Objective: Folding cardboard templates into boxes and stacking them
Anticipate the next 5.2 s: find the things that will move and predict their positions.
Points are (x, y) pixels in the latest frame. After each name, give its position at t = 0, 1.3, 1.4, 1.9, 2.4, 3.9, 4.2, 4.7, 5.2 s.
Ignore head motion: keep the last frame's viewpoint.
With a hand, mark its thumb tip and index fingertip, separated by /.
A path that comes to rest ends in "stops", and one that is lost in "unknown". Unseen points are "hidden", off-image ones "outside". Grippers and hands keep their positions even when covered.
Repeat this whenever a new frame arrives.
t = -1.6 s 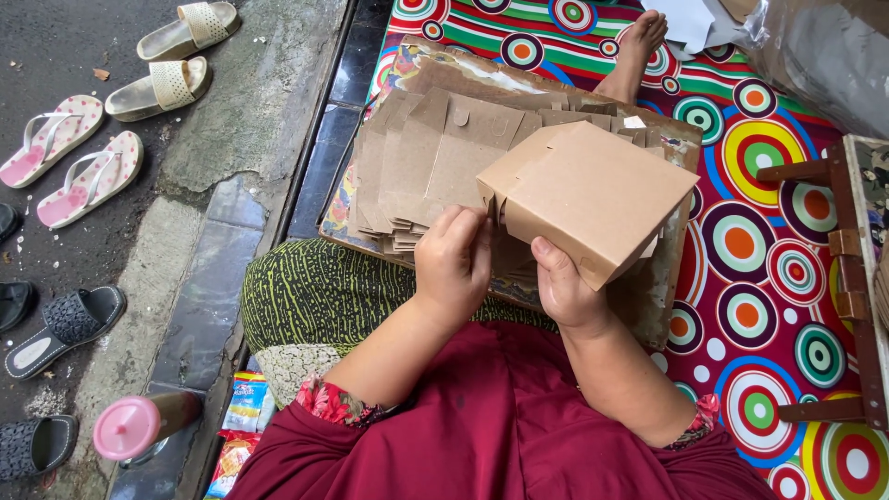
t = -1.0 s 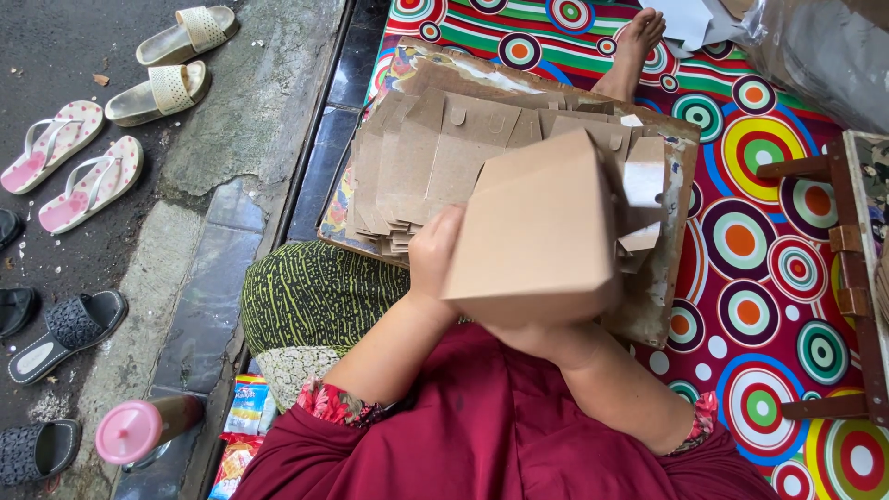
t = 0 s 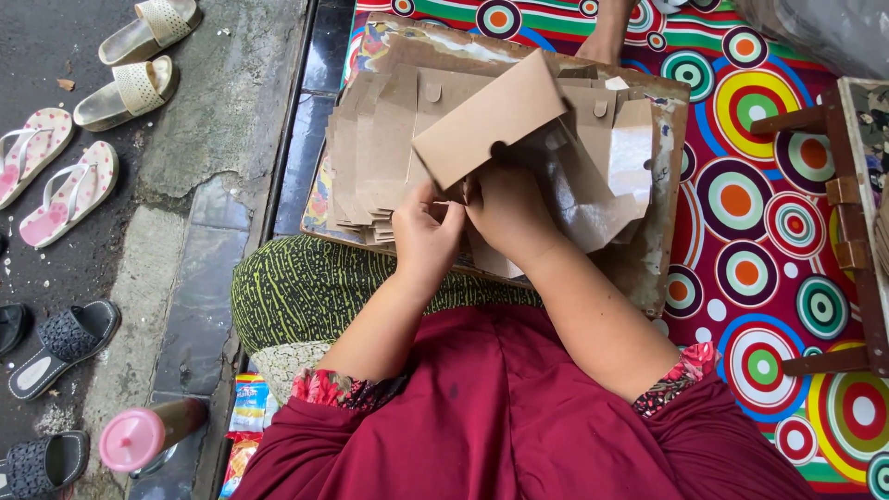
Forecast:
brown cardboard clamshell box: (521, 160) (523, 145) (513, 139) (510, 160) (532, 141) (538, 148) (537, 155) (542, 144) (570, 148)
left hand: (455, 196)/(455, 192) (489, 234)/(485, 231) (489, 235)/(486, 236) (504, 251)/(504, 251) (506, 250)/(501, 266) (494, 241)/(486, 262) (495, 241)/(487, 260) (484, 233)/(471, 258) (485, 237)/(492, 228)
right hand: (463, 176)/(472, 188) (527, 257)/(528, 253) (536, 248)/(535, 246) (521, 239)/(524, 238) (530, 227)/(529, 229) (509, 238)/(512, 241) (512, 237)/(510, 236) (516, 229)/(506, 221) (513, 218)/(510, 210)

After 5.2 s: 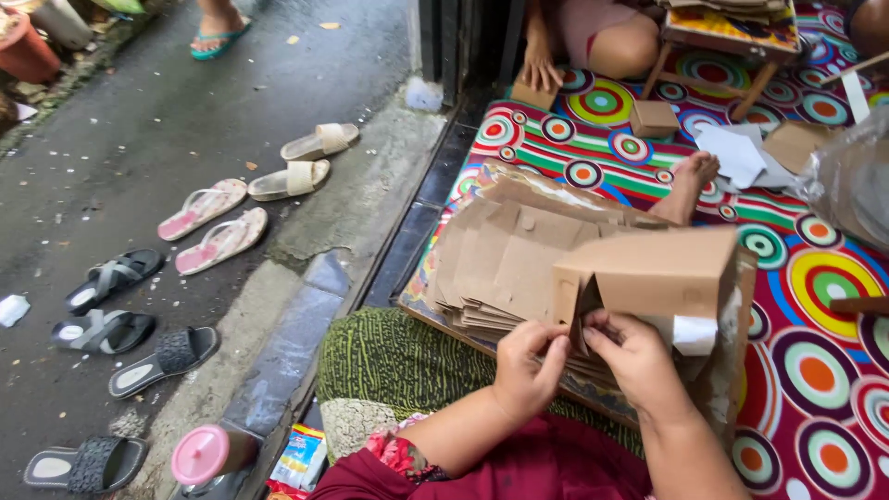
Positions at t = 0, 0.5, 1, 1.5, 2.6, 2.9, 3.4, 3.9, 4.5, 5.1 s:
brown cardboard clamshell box: (642, 285) (648, 278) (660, 327) (648, 315) (594, 283) (595, 277) (577, 280) (567, 268) stops
left hand: (562, 340)/(569, 334) (572, 334)/(574, 336) (578, 343)/(564, 323) (563, 338)/(548, 309) (564, 330)/(543, 293) (626, 366)/(608, 362) (588, 347)/(580, 347) (592, 345)/(588, 350) (585, 332)/(585, 345) (601, 346)/(594, 345)
right hand: (583, 334)/(581, 327) (576, 329)/(577, 314) (572, 335)/(574, 319) (566, 331)/(569, 308) (637, 352)/(645, 306) (625, 360)/(629, 313) (614, 369)/(617, 333) (613, 356)/(634, 325) (604, 337)/(632, 318) (607, 334)/(633, 319)

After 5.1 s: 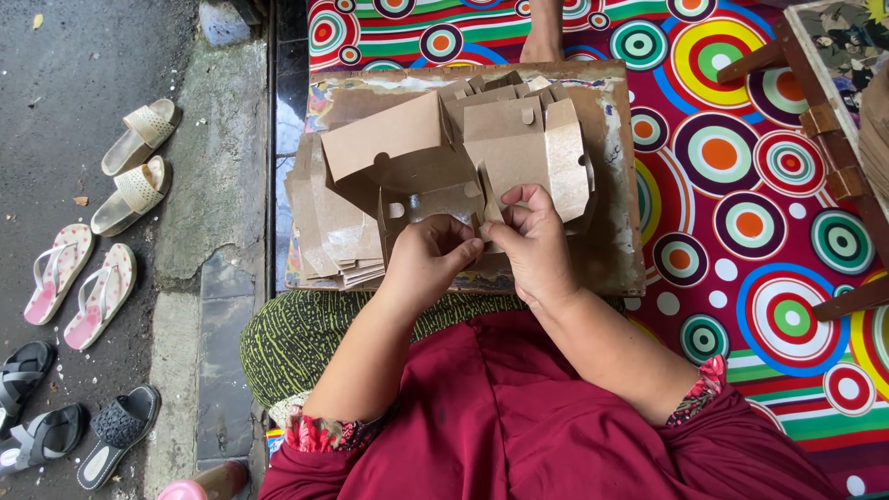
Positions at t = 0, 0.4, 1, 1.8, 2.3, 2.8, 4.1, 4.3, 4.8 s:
brown cardboard clamshell box: (413, 169) (415, 165) (431, 163) (427, 173) (450, 176) (452, 189) (467, 202) (498, 212) (406, 223)
left hand: (478, 244)/(474, 245) (473, 240)/(473, 236) (477, 240)/(481, 230) (489, 240)/(489, 225) (397, 220)/(368, 181) (403, 222)/(390, 186) (417, 238)/(396, 183) (392, 321)/(370, 175) (355, 226)/(383, 196)
right hand: (484, 226)/(502, 199) (486, 225)/(506, 202) (502, 224)/(506, 230) (496, 227)/(497, 226) (508, 225)/(502, 187) (500, 212)/(491, 191) (492, 195)/(495, 179) (513, 194)/(504, 185) (536, 187)/(454, 195)

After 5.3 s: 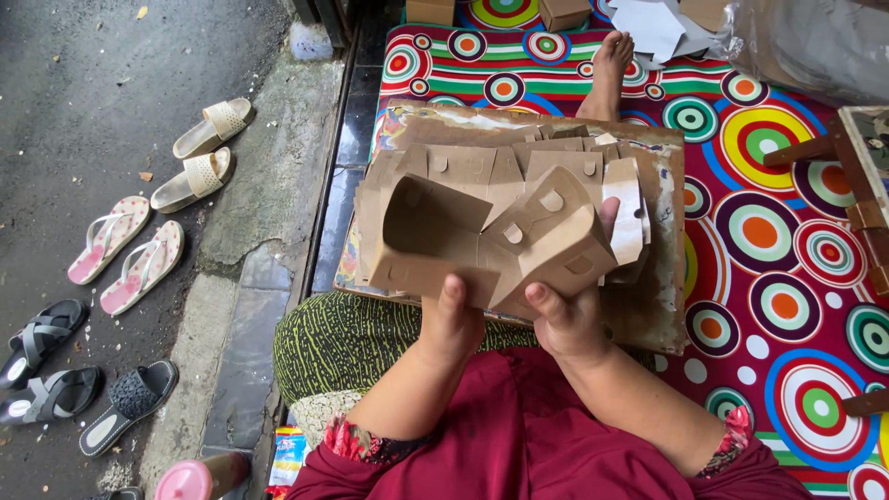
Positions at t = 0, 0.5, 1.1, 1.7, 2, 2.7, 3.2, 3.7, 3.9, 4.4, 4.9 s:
brown cardboard clamshell box: (489, 247) (504, 309) (512, 318) (522, 332) (545, 334) (531, 317) (526, 307) (529, 302) (516, 315) (552, 324) (827, 355)
left hand: (456, 267)/(470, 228) (474, 361)/(505, 280) (467, 343)/(469, 253) (488, 388)/(456, 262) (522, 402)/(468, 258) (517, 399)/(514, 291) (472, 387)/(517, 282) (497, 309)/(449, 212) (485, 295)/(484, 228) (530, 321)/(512, 249) (528, 300)/(528, 265)
right hand: (542, 309)/(590, 215) (678, 251)/(569, 252) (656, 249)/(559, 241) (639, 273)/(574, 262) (628, 269)/(548, 251) (602, 317)/(561, 263) (547, 395)/(571, 261) (570, 347)/(543, 231) (604, 305)/(549, 236) (615, 310)/(602, 268) (882, 376)/outside

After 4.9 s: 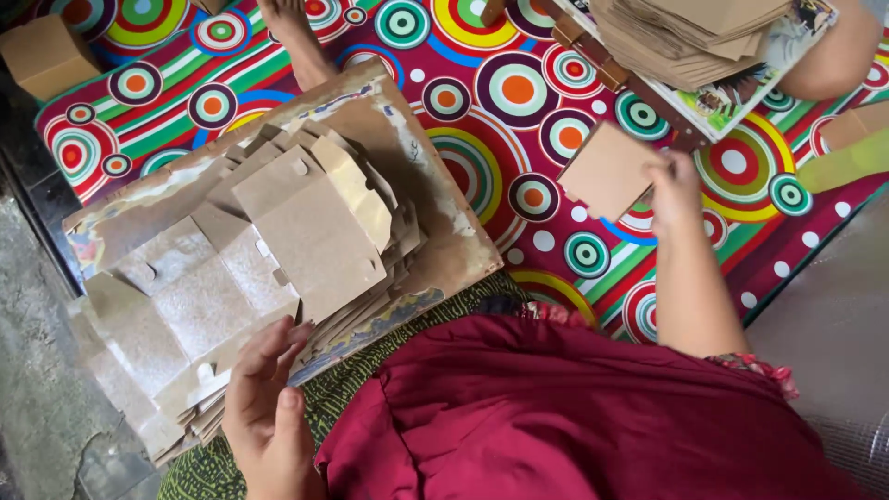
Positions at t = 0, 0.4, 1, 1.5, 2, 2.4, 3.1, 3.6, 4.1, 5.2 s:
brown cardboard clamshell box: (610, 171) (563, 200) (542, 169) (528, 186) stops
flat brown cardboard template: (243, 271) (243, 271) (243, 271) (243, 271) (243, 271) (262, 277) (248, 309) (259, 308) (280, 297) (289, 297)
left hand: (289, 391)/(279, 340) (301, 377)/(293, 333) (305, 377)/(299, 332) (298, 373)/(255, 339) (229, 422)/(173, 386) (171, 450)/(93, 431) (193, 469)/(193, 433) (192, 436)/(211, 437) (275, 408)/(272, 415) (288, 409)/(288, 408)
right hand: (646, 165)/(654, 154) (582, 199)/(599, 192) (531, 195)/(555, 161) (503, 178)/(509, 142) (308, 367)/(284, 346) (269, 384)/(219, 361) (292, 369)/(266, 378) (282, 403)/(267, 414) (304, 396)/(300, 417) (314, 395)/(319, 411)

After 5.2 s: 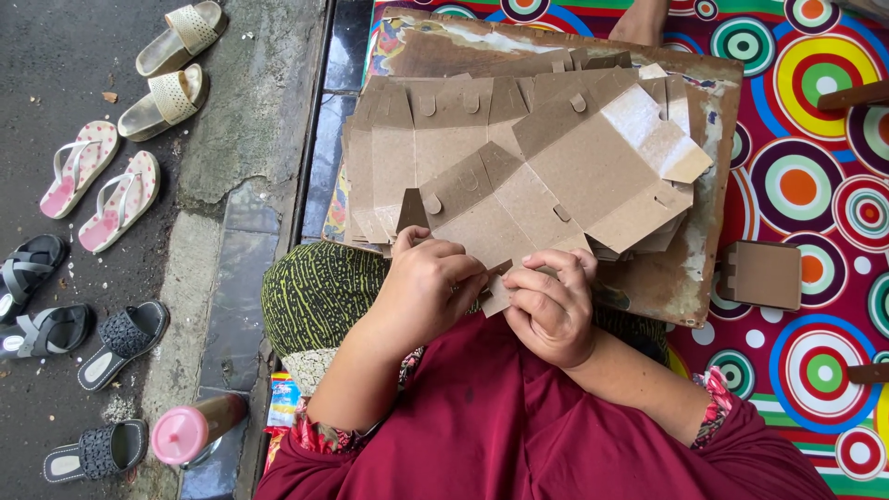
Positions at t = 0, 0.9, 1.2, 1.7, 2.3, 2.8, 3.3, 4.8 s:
flat brown cardboard template: (542, 197) (535, 191) (536, 192) (535, 189) (530, 181) (541, 174) (539, 160) (513, 156)
left hand: (478, 280)/(478, 280) (483, 290)/(490, 274) (482, 290)/(490, 275) (485, 286)/(494, 276) (486, 285)/(493, 269) (522, 290)/(525, 279) (522, 281)/(523, 270) (548, 270)/(551, 275)
right hand: (511, 288)/(509, 304) (515, 283)/(509, 299) (515, 282)/(509, 299) (514, 280)/(508, 296) (524, 276)/(519, 287) (560, 286)/(551, 310) (550, 277)/(555, 280) (553, 268)/(563, 259)

